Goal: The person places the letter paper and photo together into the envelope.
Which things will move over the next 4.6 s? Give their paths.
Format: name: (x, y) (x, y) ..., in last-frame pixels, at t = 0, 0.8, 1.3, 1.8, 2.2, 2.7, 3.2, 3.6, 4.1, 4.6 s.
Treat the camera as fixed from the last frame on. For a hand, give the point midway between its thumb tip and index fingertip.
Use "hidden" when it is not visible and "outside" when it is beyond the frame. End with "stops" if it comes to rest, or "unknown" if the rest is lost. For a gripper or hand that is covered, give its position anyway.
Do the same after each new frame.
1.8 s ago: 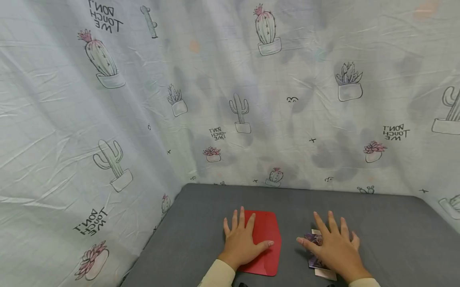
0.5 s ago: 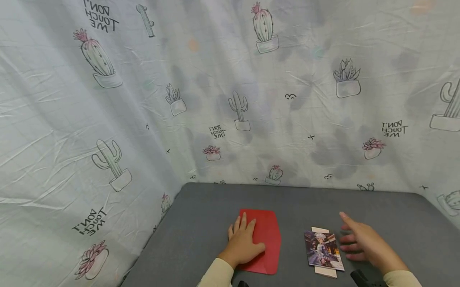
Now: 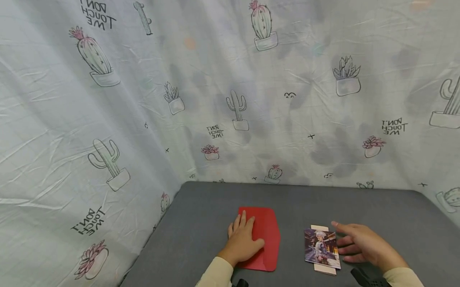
illustrated photo: (321, 248) (317, 248) (314, 248) (313, 243) (312, 242) (309, 239) (306, 237) (304, 236) (300, 237) (296, 236)
right hand: (336, 229) (328, 238) (325, 242) (325, 237) (324, 237) (321, 233) (317, 232) (314, 232) (310, 233) (306, 232)

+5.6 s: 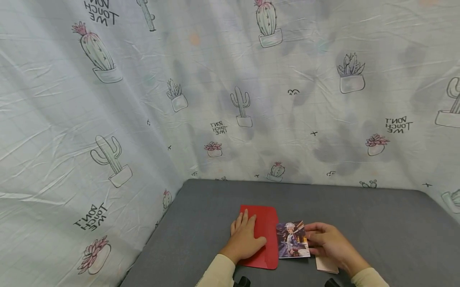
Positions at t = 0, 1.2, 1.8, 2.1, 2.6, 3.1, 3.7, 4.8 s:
illustrated photo: (293, 240) (284, 246) (279, 250) (278, 250) (277, 251) (276, 252) (274, 252) (271, 250)
right hand: (303, 234) (295, 240) (292, 243) (292, 243) (289, 244) (286, 246) (282, 248) (278, 248)

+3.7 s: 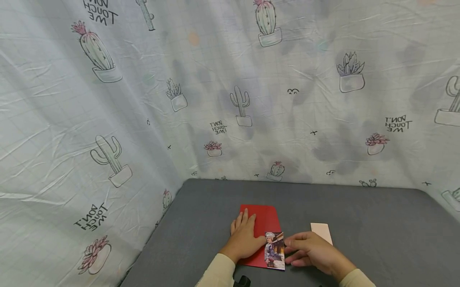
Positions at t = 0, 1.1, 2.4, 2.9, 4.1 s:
right hand: (283, 247) (279, 247) (272, 248) (270, 248) (269, 242)

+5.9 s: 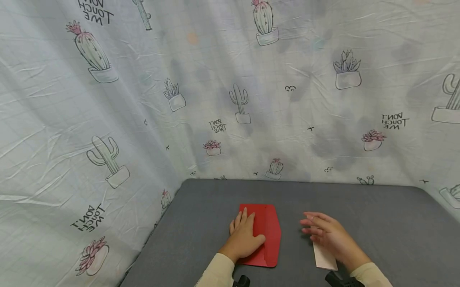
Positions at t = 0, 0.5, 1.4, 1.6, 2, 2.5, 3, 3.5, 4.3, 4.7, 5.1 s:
folded pale pink letter paper: (323, 246) (323, 246) (323, 246) (323, 246) (323, 246) (323, 245) (323, 238) (323, 228) (323, 228) (321, 227) (317, 228)
right hand: (305, 216) (316, 216) (333, 216) (334, 217) (334, 222) (328, 233) (325, 231) (327, 221) (327, 222) (327, 223) (323, 224)

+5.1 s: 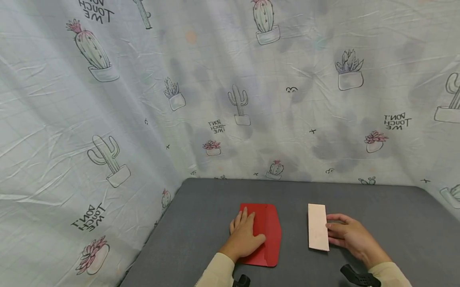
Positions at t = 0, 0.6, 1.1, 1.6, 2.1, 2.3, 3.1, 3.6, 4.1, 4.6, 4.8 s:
folded pale pink letter paper: (318, 227) (311, 228) (305, 231) (299, 234) (292, 236) (290, 237) (283, 238) (279, 239) (275, 239) stops
right hand: (323, 223) (316, 225) (310, 227) (304, 229) (297, 232) (295, 232) (289, 235) (284, 235) (281, 235) stops

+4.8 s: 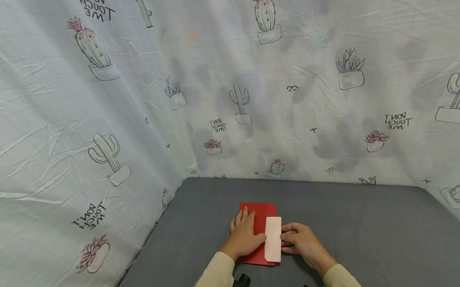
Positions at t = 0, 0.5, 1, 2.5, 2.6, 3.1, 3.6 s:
right hand: (278, 236) (276, 236) (272, 235) (267, 238) (266, 239) (263, 238) (271, 232)

